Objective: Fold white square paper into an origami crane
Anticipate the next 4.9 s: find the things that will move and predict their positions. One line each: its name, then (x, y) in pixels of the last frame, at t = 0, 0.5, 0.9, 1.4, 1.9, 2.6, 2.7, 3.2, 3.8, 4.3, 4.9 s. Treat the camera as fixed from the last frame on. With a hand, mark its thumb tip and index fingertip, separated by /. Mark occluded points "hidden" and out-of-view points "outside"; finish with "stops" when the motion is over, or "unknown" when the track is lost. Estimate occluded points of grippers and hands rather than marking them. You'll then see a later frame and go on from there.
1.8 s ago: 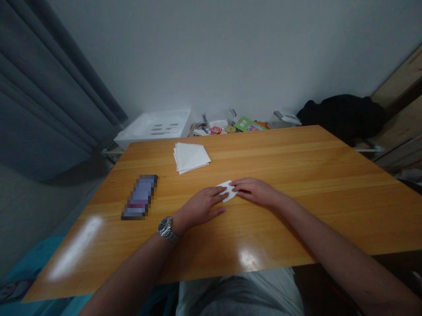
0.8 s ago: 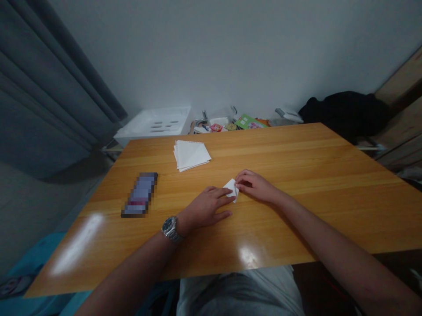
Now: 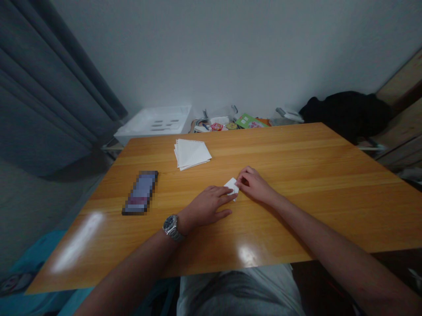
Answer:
left hand: (232, 212)/(238, 197) (232, 212)/(238, 198) (234, 214)/(239, 198) (234, 213)/(239, 198) (234, 213)/(239, 199) (231, 212)/(239, 202) (231, 212)/(239, 202) (230, 216)/(238, 206) (234, 215)/(240, 199) (225, 203)/(230, 191) (227, 197)/(230, 191)
right hand: (237, 182)/(239, 184) (237, 182)/(239, 184) (237, 182)/(239, 184) (237, 182)/(238, 183) (236, 186)/(239, 182) (240, 179)/(239, 180) (240, 178)/(240, 180) (237, 184)/(239, 181) (236, 186)/(233, 182) (235, 190)/(230, 186) (236, 198)/(230, 193)

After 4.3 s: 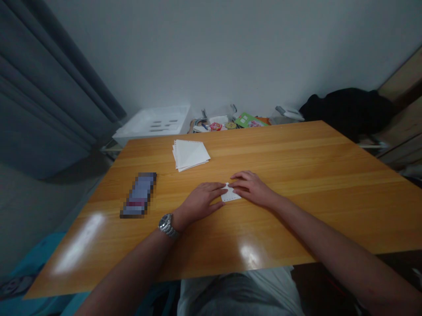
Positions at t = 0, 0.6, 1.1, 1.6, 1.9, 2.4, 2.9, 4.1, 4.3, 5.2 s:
left hand: (224, 204)/(229, 192) (226, 198)/(229, 192) (226, 197)/(228, 196) (226, 190)/(226, 191) (226, 189)/(225, 191) (229, 196)/(230, 191) (233, 205)/(231, 191) stops
right hand: (234, 190)/(229, 187) (235, 199)/(229, 193) (235, 199)/(228, 194) (235, 195)/(227, 190) (236, 194)/(229, 194) (238, 193)/(230, 189) (243, 192)/(236, 185) (244, 196)/(235, 186) (244, 202)/(236, 186) (242, 202)/(233, 185)

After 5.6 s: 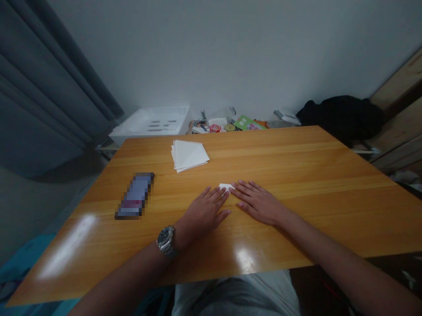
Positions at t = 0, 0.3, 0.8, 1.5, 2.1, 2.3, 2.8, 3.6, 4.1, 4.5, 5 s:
left hand: (229, 212)/(230, 194) (229, 212)/(230, 194) (230, 213)/(229, 194) (227, 204)/(227, 189) (229, 207)/(231, 192) (230, 208)/(232, 192) (227, 207)/(231, 193) (230, 206)/(231, 192) stops
right hand: (239, 205)/(230, 190) (239, 204)/(231, 190) (245, 193)/(236, 184) (242, 203)/(234, 193) (240, 205)/(232, 196) (241, 200)/(231, 191) (240, 199)/(230, 188) (241, 191)/(232, 183) (239, 195)/(231, 187) (236, 189)/(231, 187) (232, 188)/(230, 181)

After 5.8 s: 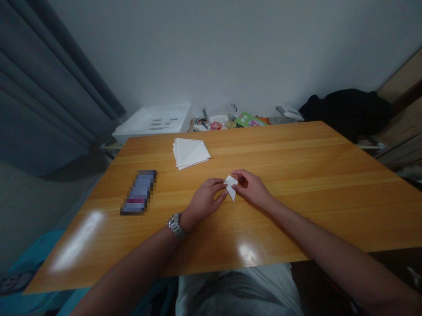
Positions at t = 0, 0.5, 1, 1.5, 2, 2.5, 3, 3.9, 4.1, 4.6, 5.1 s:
folded white origami paper: (231, 186) (229, 186) (228, 189) (228, 189) (229, 191) (227, 190) (227, 189) (228, 192) stops
left hand: (228, 192)/(230, 188) (227, 185)/(225, 184) (228, 186)/(225, 186) (227, 185)/(223, 184) (227, 185)/(225, 184) (223, 185)/(225, 185) (225, 184)/(224, 183) (227, 186)/(226, 185) stops
right hand: (234, 186)/(232, 176) (231, 185)/(230, 178) (230, 185)/(230, 185) (231, 185)/(230, 183) (232, 184)/(231, 184) (231, 186)/(230, 187) (231, 187)/(230, 186) (230, 186)/(229, 188) (230, 186)/(229, 188) (231, 187)/(231, 188) (230, 188)/(232, 194)

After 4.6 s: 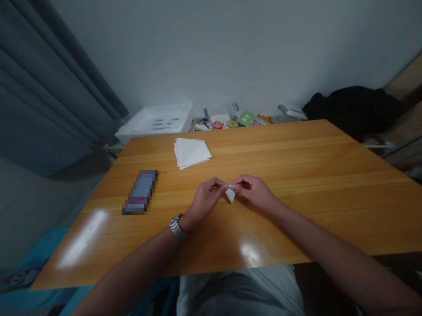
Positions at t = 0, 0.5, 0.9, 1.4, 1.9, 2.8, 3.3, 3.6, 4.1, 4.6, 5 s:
left hand: (228, 186)/(226, 190) (228, 188)/(228, 190) (228, 187)/(227, 192) (229, 191)/(228, 192) (229, 189)/(227, 190) (229, 198)/(232, 188) (231, 201)/(231, 186) (232, 201)/(232, 186) (232, 201)/(232, 186) (228, 197)/(228, 185) (228, 196)/(227, 188)
right hand: (232, 187)/(232, 188) (231, 188)/(233, 194) (232, 189)/(234, 198) (231, 189)/(230, 196) (232, 189)/(231, 194) (235, 184)/(236, 188) (234, 191)/(228, 183) (238, 186)/(231, 184) (239, 186)/(234, 182) (235, 189)/(229, 184) (235, 189)/(227, 183)

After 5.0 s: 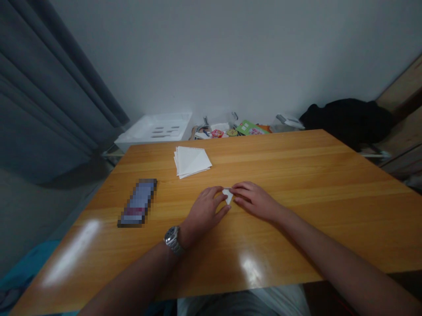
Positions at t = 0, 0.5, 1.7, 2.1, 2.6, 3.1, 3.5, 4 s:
left hand: (229, 207)/(228, 198) (230, 205)/(230, 191) (224, 198)/(224, 190) (223, 199)/(223, 190) (226, 201)/(230, 199) (226, 203)/(230, 200) (225, 205)/(230, 200) (230, 206)/(231, 199)
right hand: (236, 199)/(228, 193) (234, 195)/(228, 189) (234, 191)/(235, 191) (236, 196)/(235, 194) (234, 201)/(230, 202) stops

